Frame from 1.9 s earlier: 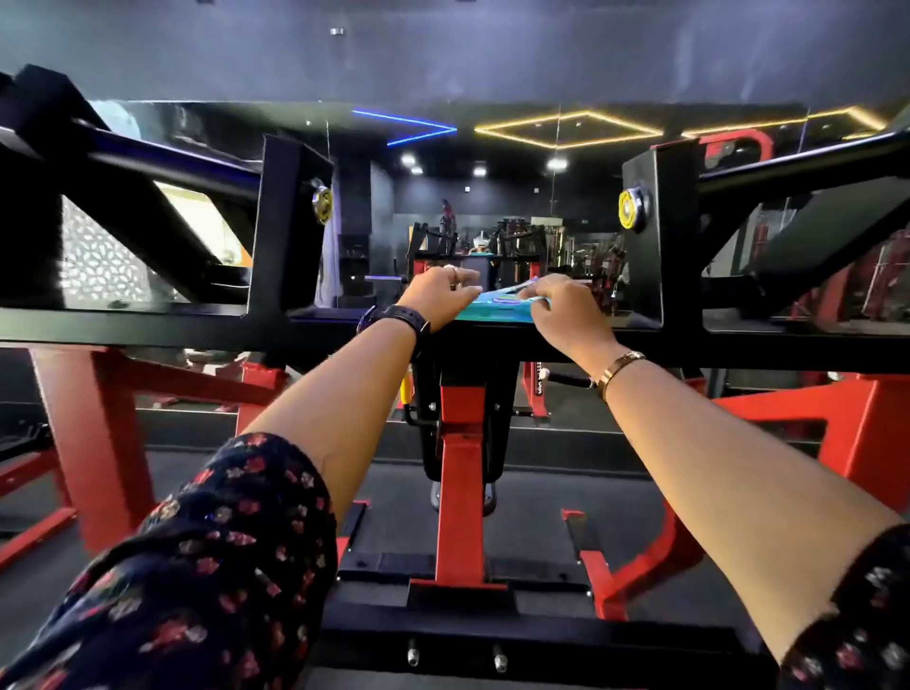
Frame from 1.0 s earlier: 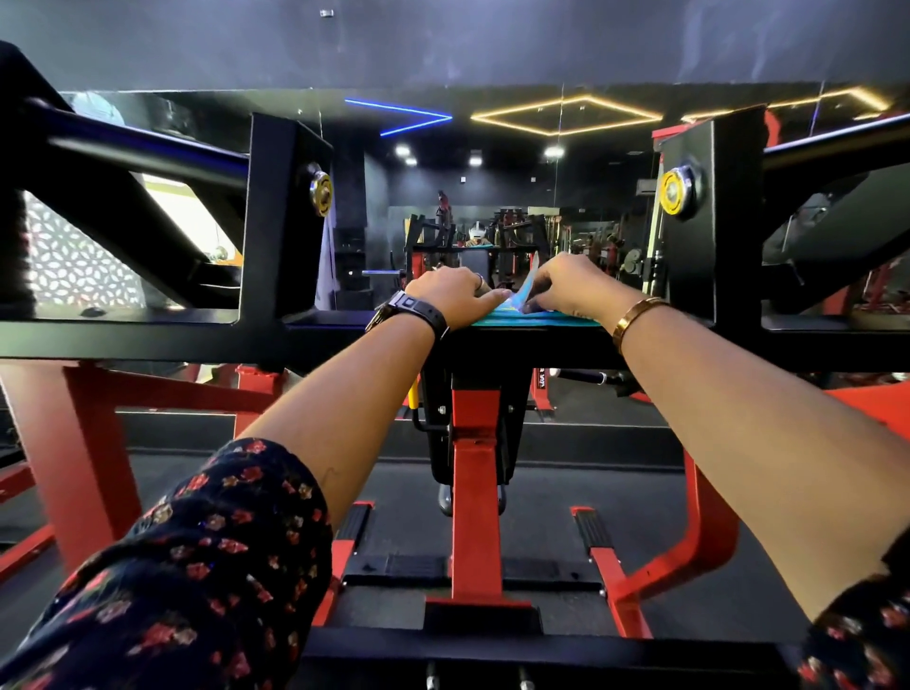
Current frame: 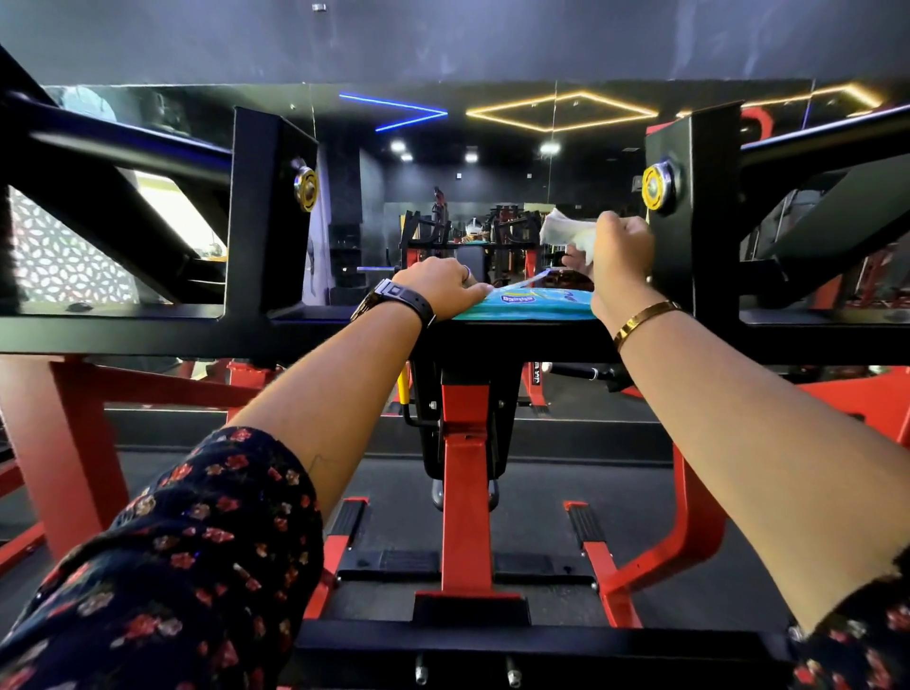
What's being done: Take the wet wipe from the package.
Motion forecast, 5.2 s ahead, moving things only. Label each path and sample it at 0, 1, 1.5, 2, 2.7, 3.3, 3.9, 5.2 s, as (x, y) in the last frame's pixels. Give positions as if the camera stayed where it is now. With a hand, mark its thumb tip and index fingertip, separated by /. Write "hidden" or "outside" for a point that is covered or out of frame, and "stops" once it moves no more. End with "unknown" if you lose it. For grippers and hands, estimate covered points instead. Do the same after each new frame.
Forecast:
white wet wipe: (572, 233) (416, 249) (268, 310) outside outside outside outside outside
teal wet wipe package: (522, 303) (512, 322) (512, 322) (512, 322) hidden hidden hidden hidden
left hand: (489, 282)/(469, 294) (394, 232)/(393, 247) (245, 305)/(243, 320) outside unknown
right hand: (607, 224)/(601, 227) (418, 260)/(422, 249) (275, 320)/(275, 315) outside outside outside outside outside

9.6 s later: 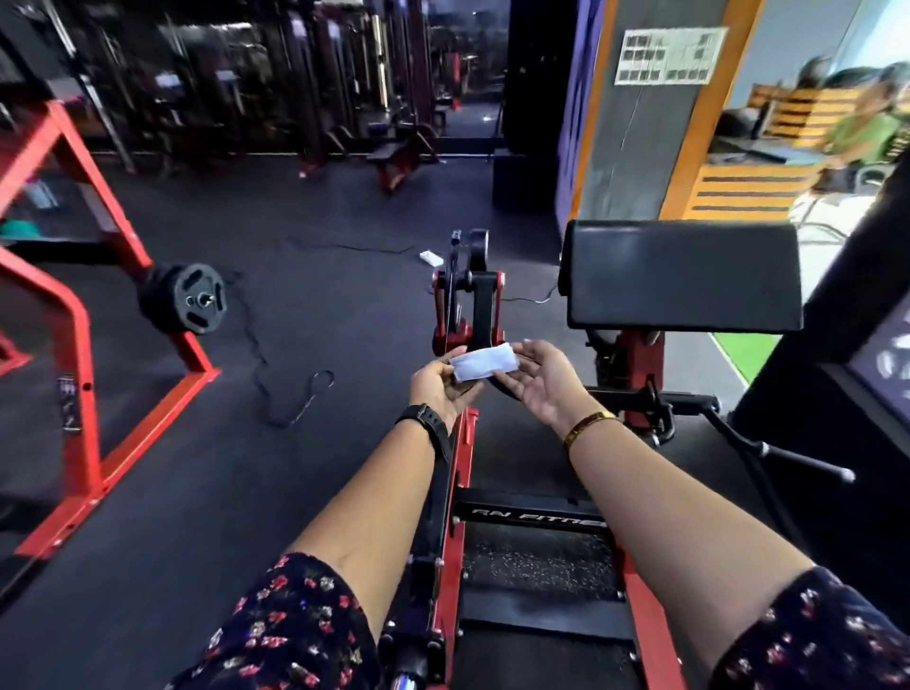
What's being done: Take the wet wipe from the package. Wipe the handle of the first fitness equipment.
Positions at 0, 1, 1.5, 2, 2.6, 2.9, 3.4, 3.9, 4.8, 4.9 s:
white wet wipe: (483, 363) (636, 350) (674, 371) (622, 424) (601, 451) (646, 439) (644, 438) (633, 440) (638, 439) (640, 432)
left hand: (452, 376)/(467, 356) (600, 357)/(621, 342) (648, 373)/(665, 360) (604, 422)/(619, 409) (589, 462)/(582, 437) stops
right hand: (520, 346)/(511, 350) (673, 346)/(664, 343) (684, 366)/(679, 362) (630, 435)/(625, 433) (609, 461)/(596, 448) (646, 457)/(632, 434) (642, 457)/(629, 430) (633, 450)/(623, 444) (660, 468)/(636, 440) (658, 460)/(638, 431)

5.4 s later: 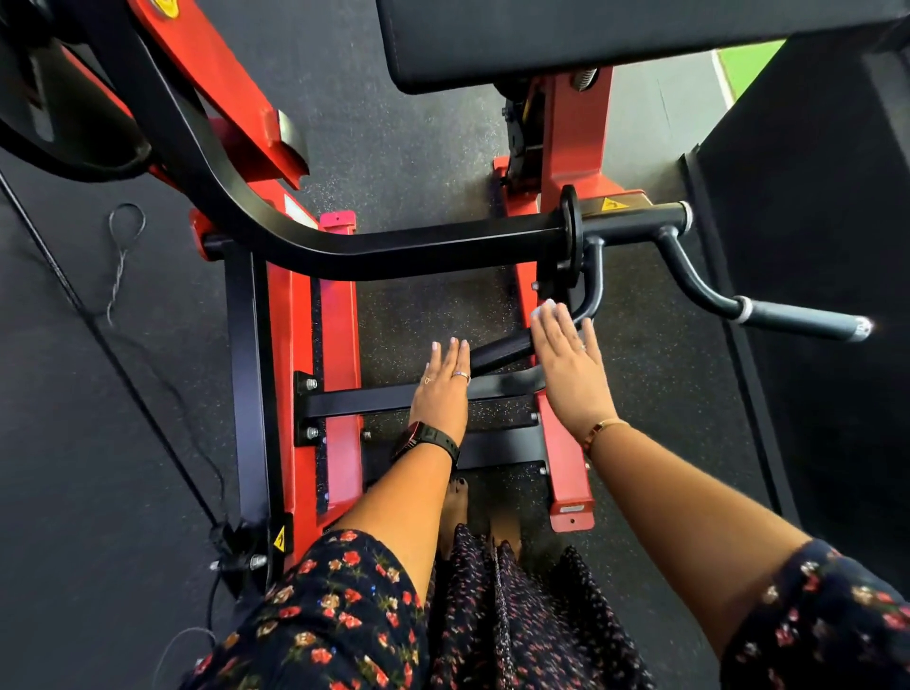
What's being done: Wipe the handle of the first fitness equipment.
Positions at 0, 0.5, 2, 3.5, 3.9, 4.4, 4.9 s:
white wet wipe: (547, 314) (541, 320) (445, 372) (480, 359) (516, 333) (532, 326) (528, 325)
left hand: (443, 377)/(456, 331) (449, 374)/(457, 332) (395, 349)/(433, 350) (461, 385)/(462, 338) (465, 371)/(450, 332) (457, 369)/(462, 325) (451, 373)/(461, 322)
right hand: (570, 369)/(541, 312) (547, 360)/(519, 316) (483, 418)/(453, 389) (509, 398)/(486, 362) (548, 373)/(520, 330) (566, 375)/(537, 321) (557, 361)/(528, 312)

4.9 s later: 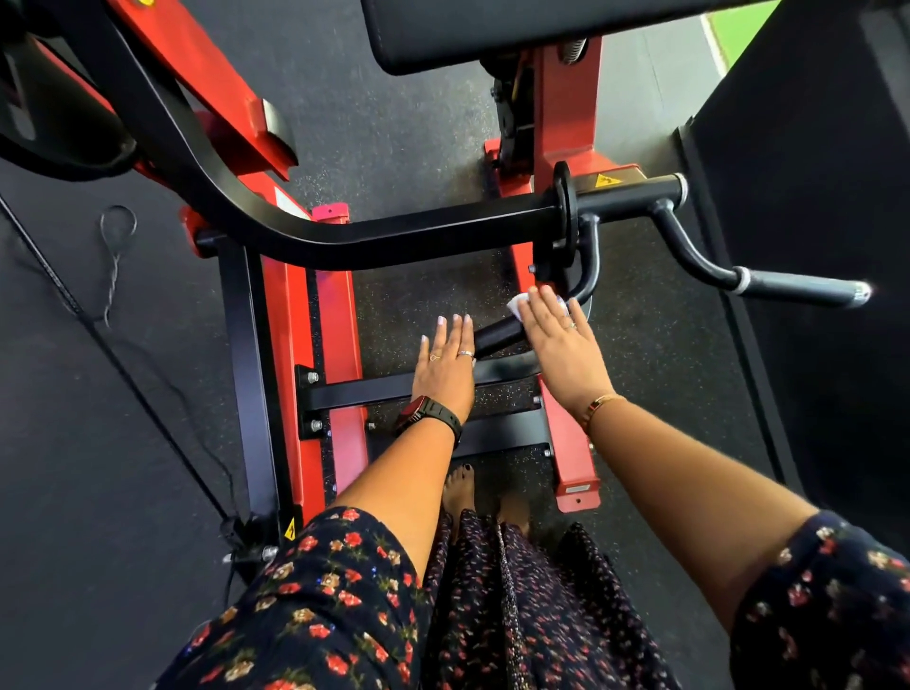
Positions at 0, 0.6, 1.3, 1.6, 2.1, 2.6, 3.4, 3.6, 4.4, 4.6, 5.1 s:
white wet wipe: (526, 306) (537, 303) (517, 323) (529, 298) (539, 305) (552, 297) (526, 347) (494, 366) (531, 345) (553, 288) (478, 325)
left hand: (451, 358)/(458, 307) (451, 355)/(468, 306) (454, 355)/(467, 306) (454, 354)/(466, 307) (454, 356)/(467, 308) (449, 356)/(468, 306) (478, 354)/(467, 311) (469, 362)/(466, 310) (461, 369)/(465, 308) (464, 367)/(464, 308) (453, 359)/(452, 314)
right hand: (556, 340)/(525, 293) (571, 347)/(544, 299) (551, 370)/(520, 326) (551, 320)/(529, 279) (548, 328)/(531, 289) (557, 314)/(541, 281) (532, 332)/(519, 326) (526, 336)/(480, 337) (534, 344)/(538, 316) (550, 324)/(567, 275) (475, 348)/(466, 311)

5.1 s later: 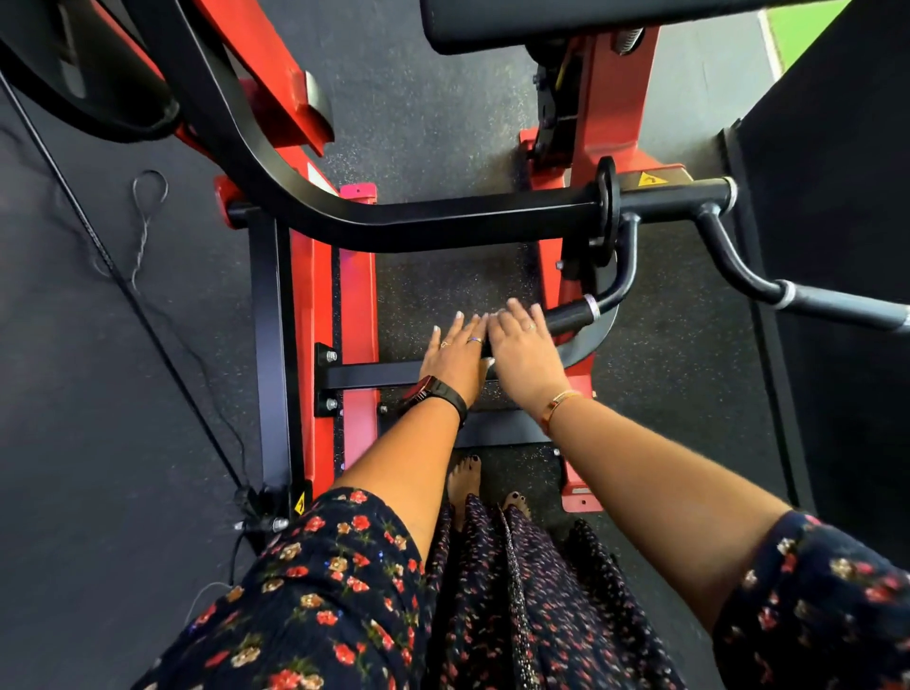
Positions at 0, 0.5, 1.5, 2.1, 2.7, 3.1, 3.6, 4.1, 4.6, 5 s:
white wet wipe: (505, 319) (523, 305) (472, 345) (464, 349) (461, 350) (470, 339) (490, 335) (519, 316) (581, 304) (549, 330)
left hand: (477, 351)/(479, 305) (481, 352)/(478, 306) (451, 319)/(460, 315) (424, 326)/(455, 320) (429, 321)/(458, 315) (435, 320)/(460, 315) (462, 330)/(488, 320) (476, 326)/(497, 322) (493, 362)/(487, 312) (485, 344)/(481, 309)
right hand: (500, 341)/(494, 303) (547, 345)/(521, 305) (500, 382)/(484, 362) (490, 389)/(476, 368) (483, 380)/(485, 365) (486, 362)/(466, 326) (497, 345)/(481, 306) (537, 336)/(516, 294) (578, 341)/(559, 290) (589, 384)/(547, 325)

